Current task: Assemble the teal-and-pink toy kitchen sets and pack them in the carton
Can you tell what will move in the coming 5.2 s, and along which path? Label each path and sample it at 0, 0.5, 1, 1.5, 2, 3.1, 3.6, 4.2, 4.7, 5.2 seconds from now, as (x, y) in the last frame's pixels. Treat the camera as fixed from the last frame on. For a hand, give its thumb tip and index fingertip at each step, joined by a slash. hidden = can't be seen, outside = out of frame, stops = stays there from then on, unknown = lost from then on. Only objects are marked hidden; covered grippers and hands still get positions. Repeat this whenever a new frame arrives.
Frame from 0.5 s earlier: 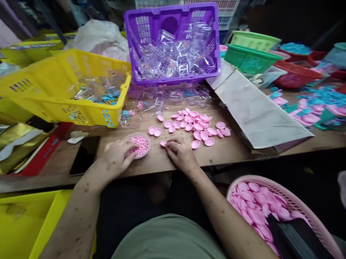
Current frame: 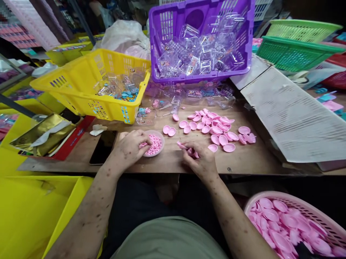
pink oval toy dish: (181, 145) (175, 152) (174, 155) (175, 155) (177, 157) (177, 162) (177, 161) (177, 164) (177, 152) (174, 151)
left hand: (147, 144)/(150, 146) (155, 140)/(160, 140) (149, 136)/(152, 135) (155, 141)/(157, 137) (169, 151)/(168, 150) (169, 156)/(176, 157) (169, 156)/(176, 157) (170, 160)/(178, 162) (157, 142)/(159, 139) (147, 140)/(149, 141)
right hand: (185, 149)/(182, 147) (177, 156)/(174, 155) (176, 157)/(173, 157) (176, 159)/(174, 157) (177, 161)/(175, 160) (176, 169)/(175, 168) (176, 169)/(175, 167) (176, 169)/(175, 167) (175, 155)/(174, 152) (197, 155)/(194, 149)

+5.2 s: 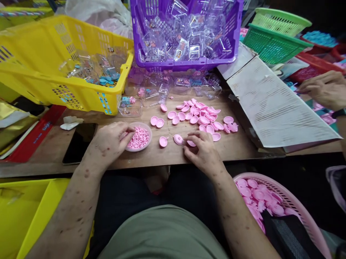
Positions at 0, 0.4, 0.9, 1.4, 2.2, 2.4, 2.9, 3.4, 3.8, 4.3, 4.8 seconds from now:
pink oval toy dish: (178, 139) (177, 138) (170, 151) (160, 165) (163, 170) (166, 168) (165, 162) (187, 142) (181, 137) stops
pink oval toy dish: (191, 142) (191, 142) (191, 142) (191, 142) (191, 142) (191, 142) (191, 142) (191, 142) (191, 148) (169, 163) (167, 176)
left hand: (132, 133)/(135, 133) (135, 128)/(135, 122) (155, 146)/(152, 140) (160, 156)/(159, 151) (165, 165)/(160, 161) (165, 162)/(159, 160) (164, 160)/(163, 155) (133, 141)/(133, 142) (133, 142)/(131, 143) (141, 138)/(145, 135) (161, 168)/(168, 161)
right hand: (186, 145)/(183, 140) (175, 139)/(174, 134) (173, 144)/(172, 149) (160, 172)/(159, 171) (162, 178)/(160, 176) (162, 177)/(162, 175) (163, 170)/(162, 167) (184, 145)/(193, 140) (191, 150)/(192, 151) (172, 164)/(168, 164) (170, 177)/(167, 178)

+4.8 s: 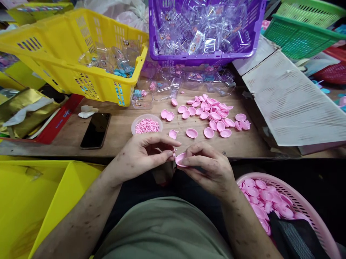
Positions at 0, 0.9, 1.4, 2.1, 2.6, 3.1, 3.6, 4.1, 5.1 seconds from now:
pink oval toy dish: (181, 160) (184, 165) (180, 169) (181, 145) (174, 135) stops
pink oval toy dish: hidden hidden hidden hidden (208, 134) (203, 141) (177, 149) (174, 162) (177, 165)
left hand: (173, 155)/(180, 149) (175, 159)/(188, 156) (176, 166)/(186, 165) (148, 126)/(151, 123) (142, 127)/(143, 127) (141, 122)/(147, 124) (160, 136)/(154, 132) (162, 155)/(162, 149) (170, 162)/(172, 160)
right hand: (181, 165)/(179, 165) (181, 172)/(181, 171) (180, 175)/(177, 175) (179, 146)/(177, 146) (204, 138)/(202, 129) (198, 142)/(201, 134) (175, 151)/(173, 154) (171, 166)/(169, 167) (174, 171)/(173, 173)

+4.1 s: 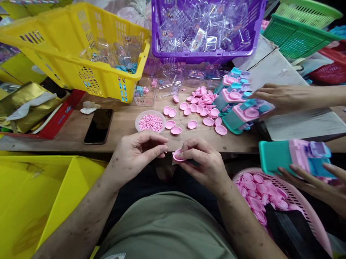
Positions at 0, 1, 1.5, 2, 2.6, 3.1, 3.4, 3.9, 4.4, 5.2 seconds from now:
pink oval toy dish: (179, 155) (183, 158) (182, 140) (163, 126) stops
pink oval toy dish: hidden hidden hidden hidden (173, 112) (175, 132) (168, 144) (170, 153) (170, 171) (173, 171)
left hand: (168, 147)/(168, 142) (176, 154)/(177, 152) (156, 129)/(159, 120) (136, 122)/(137, 127) (132, 113)/(138, 114) (145, 123)/(149, 123) (157, 136)/(157, 133) (161, 158)/(162, 156) (166, 165)/(160, 161) (165, 168)/(166, 169)
right hand: (176, 159)/(175, 159) (180, 163)/(179, 164) (180, 142)/(179, 142) (172, 126)/(174, 114) (172, 114)/(168, 112) (167, 135)/(168, 131) (155, 150)/(159, 148) (159, 160)/(162, 158) (167, 186)/(169, 184) (172, 183)/(174, 180)

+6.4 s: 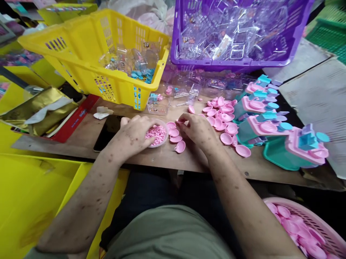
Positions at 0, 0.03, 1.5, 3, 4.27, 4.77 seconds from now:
pink oval toy dish: hidden hidden (215, 179) (206, 205) outside outside
left hand: (154, 136)/(158, 131) (154, 135)/(159, 131) (152, 131)/(159, 128) (204, 195)/(187, 169) outside outside
right hand: (181, 124)/(179, 123) (182, 123)/(180, 123) (211, 180)/(208, 177) (202, 210)/(200, 210) outside/(239, 246) outside/(232, 238)

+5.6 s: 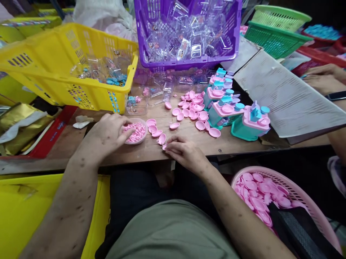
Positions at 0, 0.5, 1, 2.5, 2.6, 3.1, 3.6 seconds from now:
pink oval toy dish: hidden (180, 119) (170, 130) (183, 180) (184, 178) (181, 178) (185, 176)
tiny pink peg: hidden hidden (138, 123) (176, 177) (176, 178) (174, 174) (174, 170)
left hand: (135, 130)/(134, 127) (130, 128)/(134, 128) (140, 122)/(135, 120) (179, 181)/(177, 174) (180, 182)/(177, 176) (184, 179)/(175, 175) (187, 176)/(174, 173)
right hand: (166, 151)/(163, 151) (183, 122)/(180, 121) (176, 135)/(174, 135) (177, 199)/(181, 191) (177, 198)/(181, 191) (176, 195)/(180, 191) (180, 194)/(185, 188)

